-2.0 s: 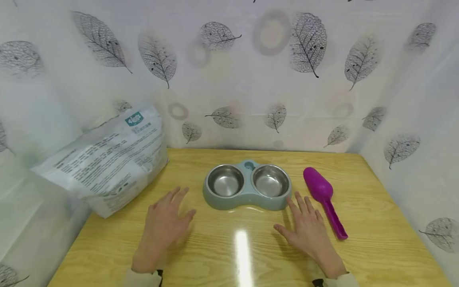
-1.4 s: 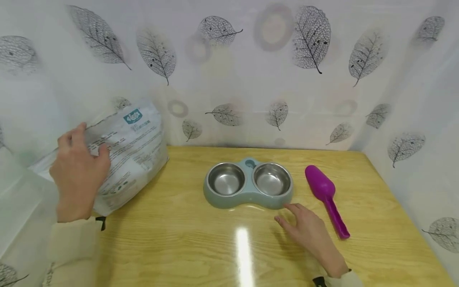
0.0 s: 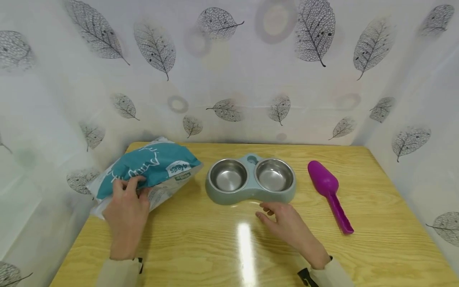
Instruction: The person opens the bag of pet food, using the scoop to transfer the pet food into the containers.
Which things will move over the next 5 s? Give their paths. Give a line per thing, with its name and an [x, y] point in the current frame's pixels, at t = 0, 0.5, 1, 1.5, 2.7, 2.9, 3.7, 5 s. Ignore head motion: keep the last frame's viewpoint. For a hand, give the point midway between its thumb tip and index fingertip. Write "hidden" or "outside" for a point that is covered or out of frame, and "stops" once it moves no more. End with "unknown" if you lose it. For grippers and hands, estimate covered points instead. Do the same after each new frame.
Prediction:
left hand: [144, 184] [144, 176] [151, 183] [165, 197] [170, 209] [173, 205] [182, 196] [181, 192]
right hand: [257, 211] [256, 213] [250, 211] [225, 205] [185, 200] [184, 200] [185, 195] [197, 192]

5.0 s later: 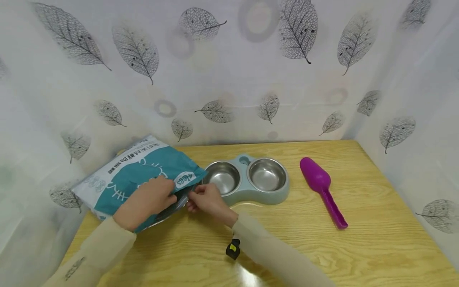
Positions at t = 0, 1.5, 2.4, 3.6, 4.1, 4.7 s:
purple plastic scoop: [321, 186] [321, 186] [321, 186] [321, 186] [328, 175] [279, 178]
left hand: [171, 199] [161, 192] [156, 173] [148, 177] stops
right hand: [188, 197] [196, 202] [208, 198] [328, 207] [335, 191] [290, 195]

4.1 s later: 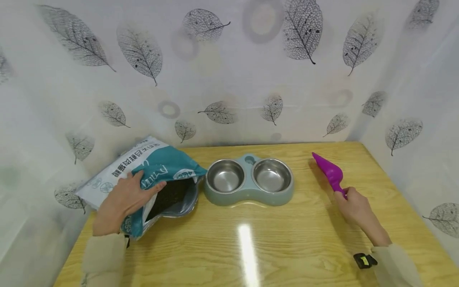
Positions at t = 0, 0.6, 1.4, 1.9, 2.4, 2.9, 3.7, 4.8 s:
purple plastic scoop: [333, 177] [283, 180] [216, 207] [211, 206] [200, 203] [205, 205] [231, 184] [248, 175]
left hand: [151, 177] [152, 175] [157, 185] [146, 171] [148, 173] stops
right hand: [340, 194] [295, 197] [230, 223] [221, 222] [211, 215] [219, 216] [248, 197] [258, 191]

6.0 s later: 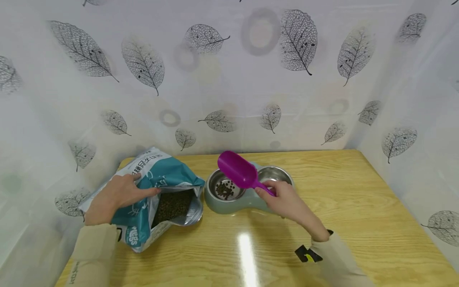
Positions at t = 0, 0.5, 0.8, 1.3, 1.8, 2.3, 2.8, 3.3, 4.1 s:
purple plastic scoop: [245, 175] [230, 202] [218, 213] [205, 215] [200, 213] [203, 215] [207, 217] [218, 211] [249, 187]
right hand: [255, 194] [249, 216] [235, 229] [223, 228] [211, 220] [220, 223] [228, 231] [240, 229] [266, 205]

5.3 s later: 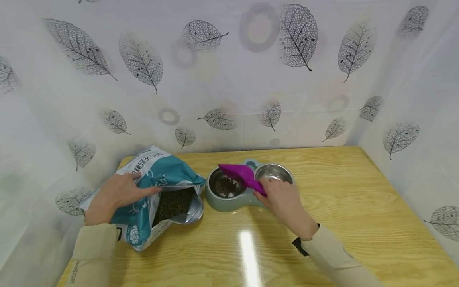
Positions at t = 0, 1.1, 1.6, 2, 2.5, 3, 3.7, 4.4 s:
purple plastic scoop: [244, 176] [225, 203] [210, 208] [204, 208] [199, 209] [204, 211] [210, 210] [235, 185]
right hand: [259, 194] [250, 216] [227, 221] [215, 227] [215, 219] [227, 220] [234, 222] [256, 201]

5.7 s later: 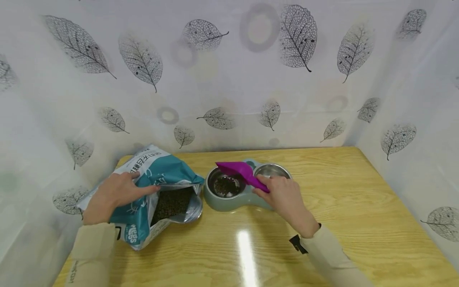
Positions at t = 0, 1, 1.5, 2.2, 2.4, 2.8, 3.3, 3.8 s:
purple plastic scoop: [242, 173] [233, 188] [215, 208] [201, 209] [198, 207] [192, 207] [199, 210] [204, 212]
right hand: [255, 188] [253, 202] [236, 223] [216, 225] [212, 221] [208, 214] [219, 218] [228, 223]

